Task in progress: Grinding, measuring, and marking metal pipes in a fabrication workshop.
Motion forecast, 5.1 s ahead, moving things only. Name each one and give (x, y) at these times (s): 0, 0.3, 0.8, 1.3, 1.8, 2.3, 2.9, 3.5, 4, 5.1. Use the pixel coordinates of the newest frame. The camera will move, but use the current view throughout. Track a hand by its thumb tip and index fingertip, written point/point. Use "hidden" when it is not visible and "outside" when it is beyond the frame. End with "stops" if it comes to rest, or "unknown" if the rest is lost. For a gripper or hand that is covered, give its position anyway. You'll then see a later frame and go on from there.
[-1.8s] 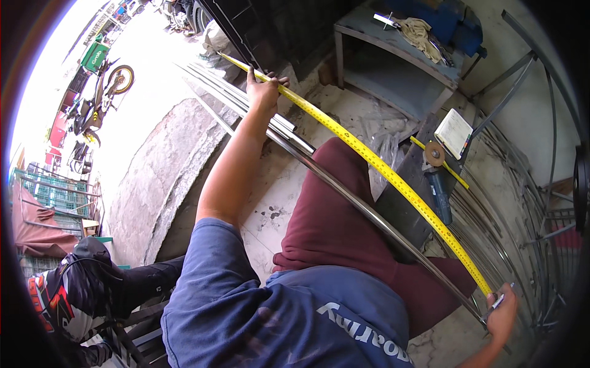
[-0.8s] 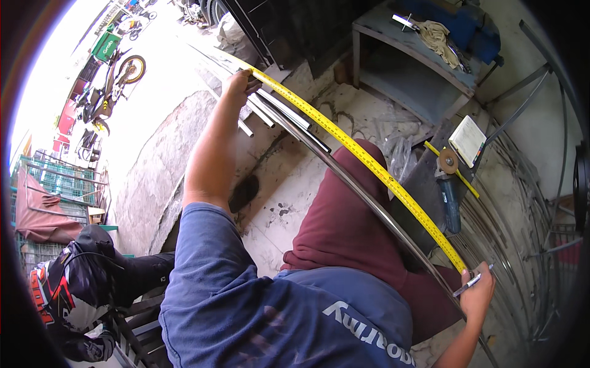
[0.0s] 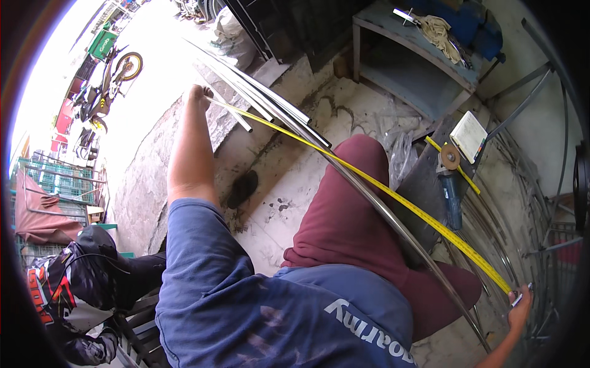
yellow tape measure: (369, 178) (369, 179) (360, 152) (337, 118) (327, 113) (326, 115) (325, 118) (334, 142) (362, 176) (411, 231)
white marker pen: (518, 298) (523, 300) (488, 292) (440, 227) (435, 212) (434, 214) (434, 217) (436, 247) (456, 281) (478, 310)
long shiny steel pipe: (364, 190) (364, 190) (364, 190) (364, 190) (364, 190) (364, 190) (364, 190) (371, 192) (375, 203) (416, 247)
left hand: (198, 86)/(203, 85) (197, 89)/(201, 88) (225, 59)/(232, 58) (254, 57)/(258, 59) (250, 64)/(252, 65) (247, 65)/(251, 67) (248, 67)/(251, 70) (261, 100)/(261, 106) (297, 131)/(311, 138) (297, 130)/(306, 139)
right hand: (512, 298)/(523, 286) (517, 300)/(528, 287) (482, 287)/(489, 287) (440, 219)/(448, 221) (435, 202)/(444, 204) unknown

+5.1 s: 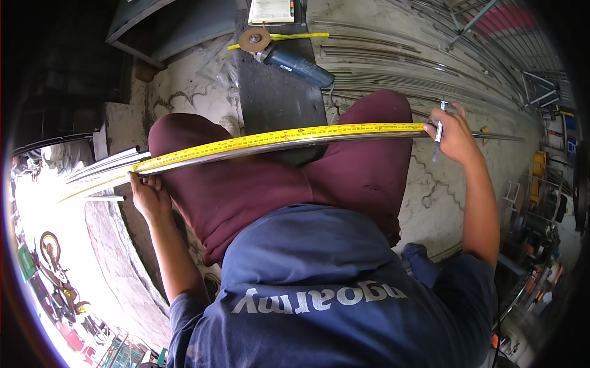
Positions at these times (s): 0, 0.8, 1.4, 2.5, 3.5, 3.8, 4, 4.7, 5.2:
left hand: (128, 172)/(140, 168) (118, 183)/(120, 185) (271, 157)/(266, 128) (279, 146)/(272, 131) (281, 146)/(272, 133) (278, 143)/(267, 138) stops

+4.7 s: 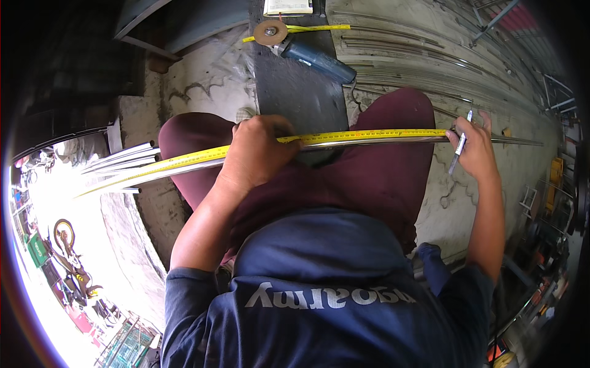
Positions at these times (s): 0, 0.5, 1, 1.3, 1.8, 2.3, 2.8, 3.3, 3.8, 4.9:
left hand: (296, 142)/(287, 136) (296, 142)/(288, 137) (296, 142)/(289, 136) (297, 144)/(289, 135) (280, 145)/(270, 133) (277, 145)/(268, 132) (276, 146)/(268, 133) (264, 157)/(262, 135) (267, 162)/(267, 137) (266, 162)/(265, 139)

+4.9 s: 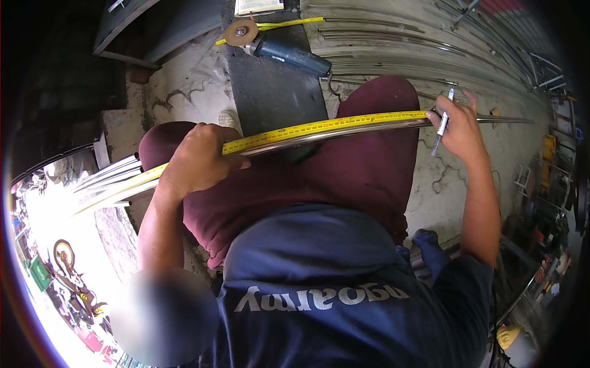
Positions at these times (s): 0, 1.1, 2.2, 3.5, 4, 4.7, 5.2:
yellow tape measure: (272, 136) (269, 132) (221, 141) (147, 155) (133, 157) (135, 156) (136, 146)
white marker pen: (443, 123) (416, 124) (440, 119) (424, 107) (404, 101) (397, 95) (389, 80)
long shiny steel pipe: (290, 143) (287, 137) (248, 143) (193, 152) stops
left hand: (245, 163)/(242, 140) (250, 144)/(246, 130) (194, 138)/(183, 126) (84, 187)/(85, 178) (78, 190)/(80, 181) stops
right hand: (431, 114)/(441, 114) (405, 110)/(415, 109) (431, 109)/(436, 101) (411, 101)/(417, 95) (388, 91)/(397, 85) (380, 82)/(387, 76) (374, 69)/(379, 61)

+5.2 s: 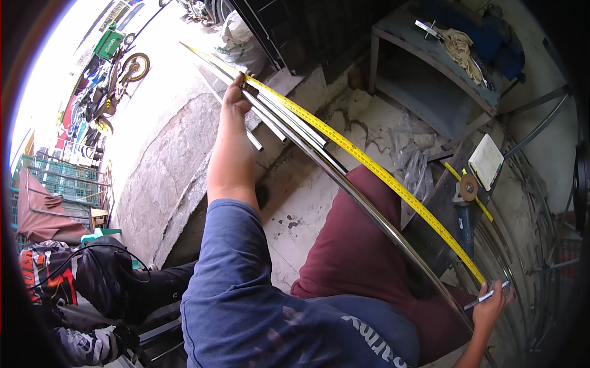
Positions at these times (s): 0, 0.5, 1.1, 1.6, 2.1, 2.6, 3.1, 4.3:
yellow tape measure: (360, 156) (358, 155) (356, 154) (355, 156) (356, 159) (361, 169) (357, 177) (372, 214)
white marker pen: (486, 296) (480, 291) (477, 288) (475, 290) (474, 294) (472, 303) (471, 309) (469, 331)
long shiny steel pipe: (363, 201) (363, 201) (363, 201) (363, 201) (363, 201) (360, 207) (357, 209) (353, 221)
left hand: (238, 71)/(248, 72) (242, 71)/(250, 73) (244, 71)/(251, 74) (245, 74)/(251, 77) (245, 77)/(254, 79) (248, 95)/(258, 96) (245, 98)/(257, 103) (267, 120)/(277, 125)
right hand: (487, 285)/(493, 284) (481, 280)/(486, 283) (478, 277)/(481, 281) (476, 279)/(481, 282) (474, 284)/(478, 287) (473, 293)/(477, 297) (473, 299)/(477, 301) (472, 319)/(475, 321)

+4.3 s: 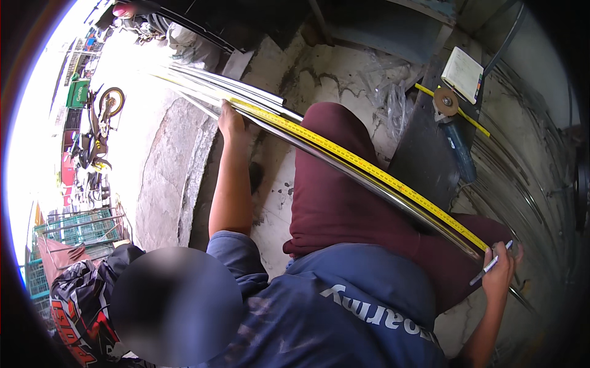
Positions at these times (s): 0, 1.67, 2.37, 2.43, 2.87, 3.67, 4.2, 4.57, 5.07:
yellow tape measure: (336, 150) (396, 193) (427, 208) (427, 209) (427, 209) (436, 213) (425, 210) stops
white marker pen: (490, 264) (492, 270) (490, 269) (490, 269) (489, 270) (496, 281) (461, 271) (447, 273) (445, 272)
long shiny steel pipe: (341, 168) (378, 201) (391, 208) (391, 208) (390, 210) (398, 212) stops
left hand: (222, 100)/(236, 101) (364, 149)/(364, 131) (413, 204)/(410, 194) (412, 204)/(409, 194) (407, 202)/(404, 192) (406, 200)/(403, 191) (405, 200)/(401, 190) (403, 200)/(401, 190) (400, 198)/(401, 192)
right hand: (491, 249)/(495, 251) (493, 256)/(498, 260) (492, 256)/(496, 258) (492, 256)/(496, 258) (491, 257)/(497, 255) (483, 268)/(497, 260) (448, 249)/(457, 242) (442, 238)/(452, 245) (441, 237)/(451, 246)

